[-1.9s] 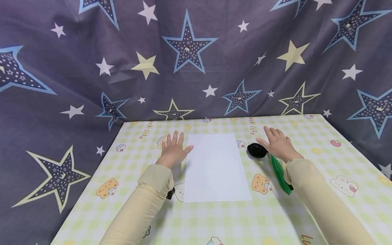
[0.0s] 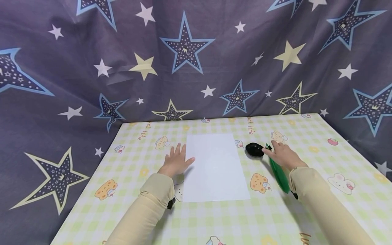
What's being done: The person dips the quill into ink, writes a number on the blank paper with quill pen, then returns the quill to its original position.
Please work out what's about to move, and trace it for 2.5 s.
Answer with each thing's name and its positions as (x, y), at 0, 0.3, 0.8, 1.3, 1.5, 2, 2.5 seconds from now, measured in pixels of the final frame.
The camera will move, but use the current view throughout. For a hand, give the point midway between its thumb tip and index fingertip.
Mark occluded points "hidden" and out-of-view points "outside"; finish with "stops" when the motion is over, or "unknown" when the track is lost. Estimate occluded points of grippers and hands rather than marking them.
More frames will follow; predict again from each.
right hand: (261, 145) (262, 147) (264, 151) (263, 155) stops

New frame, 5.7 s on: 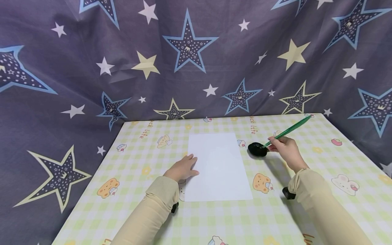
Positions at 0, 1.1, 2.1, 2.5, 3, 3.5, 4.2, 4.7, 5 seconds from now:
green feather quill pen: (287, 131) (289, 136) (283, 137) (282, 136) (284, 134) (282, 127) (274, 119) (268, 115) (265, 115)
right hand: (264, 138) (263, 142) (262, 144) (261, 144) (263, 141) (261, 134) (253, 126) (247, 124) (244, 124)

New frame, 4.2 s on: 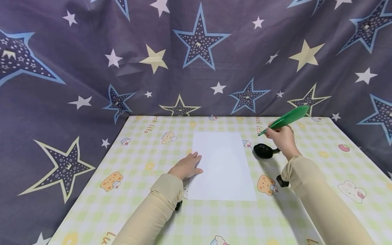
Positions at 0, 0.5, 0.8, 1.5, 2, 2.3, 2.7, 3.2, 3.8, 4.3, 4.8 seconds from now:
green feather quill pen: (284, 120) (277, 117) (274, 116) (263, 114) (258, 114) (255, 115) (250, 116) (246, 118) (241, 122) (238, 124) (236, 126)
right hand: (262, 127) (255, 125) (252, 124) (242, 122) (238, 123) (236, 123) (232, 125) (228, 126) (224, 130) (222, 132) (220, 133)

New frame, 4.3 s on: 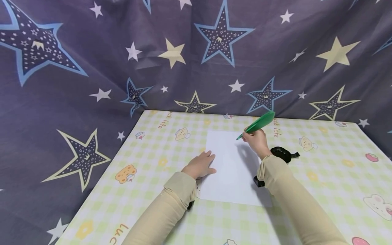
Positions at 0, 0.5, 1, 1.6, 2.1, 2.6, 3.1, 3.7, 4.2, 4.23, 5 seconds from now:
green feather quill pen: (256, 125) (254, 127) (251, 128) (249, 128) (249, 128) (248, 130) (247, 131) (248, 132) (248, 134) stops
right hand: (238, 132) (236, 133) (234, 134) (233, 135) (233, 136) (232, 137) (232, 139) (232, 141) (232, 142) stops

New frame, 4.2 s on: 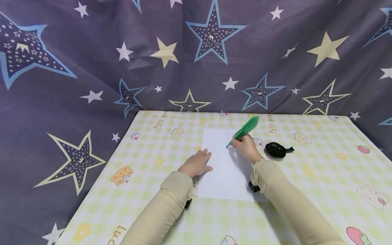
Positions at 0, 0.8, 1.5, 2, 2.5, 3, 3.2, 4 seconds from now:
green feather quill pen: (243, 131) (243, 133) (243, 135) (244, 136) (244, 137) (245, 139) (246, 139) (247, 142)
right hand: (227, 140) (227, 142) (227, 144) (228, 145) (228, 146) (229, 148) (229, 149) (230, 153)

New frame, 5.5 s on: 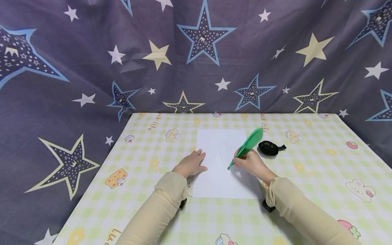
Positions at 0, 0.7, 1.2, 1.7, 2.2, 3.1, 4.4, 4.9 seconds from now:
green feather quill pen: (246, 147) (250, 148) (254, 149) (257, 149) (259, 148) (262, 146) (262, 142) (261, 140)
right hand: (229, 158) (232, 160) (236, 160) (239, 160) (241, 159) (244, 157) (245, 152) (244, 150)

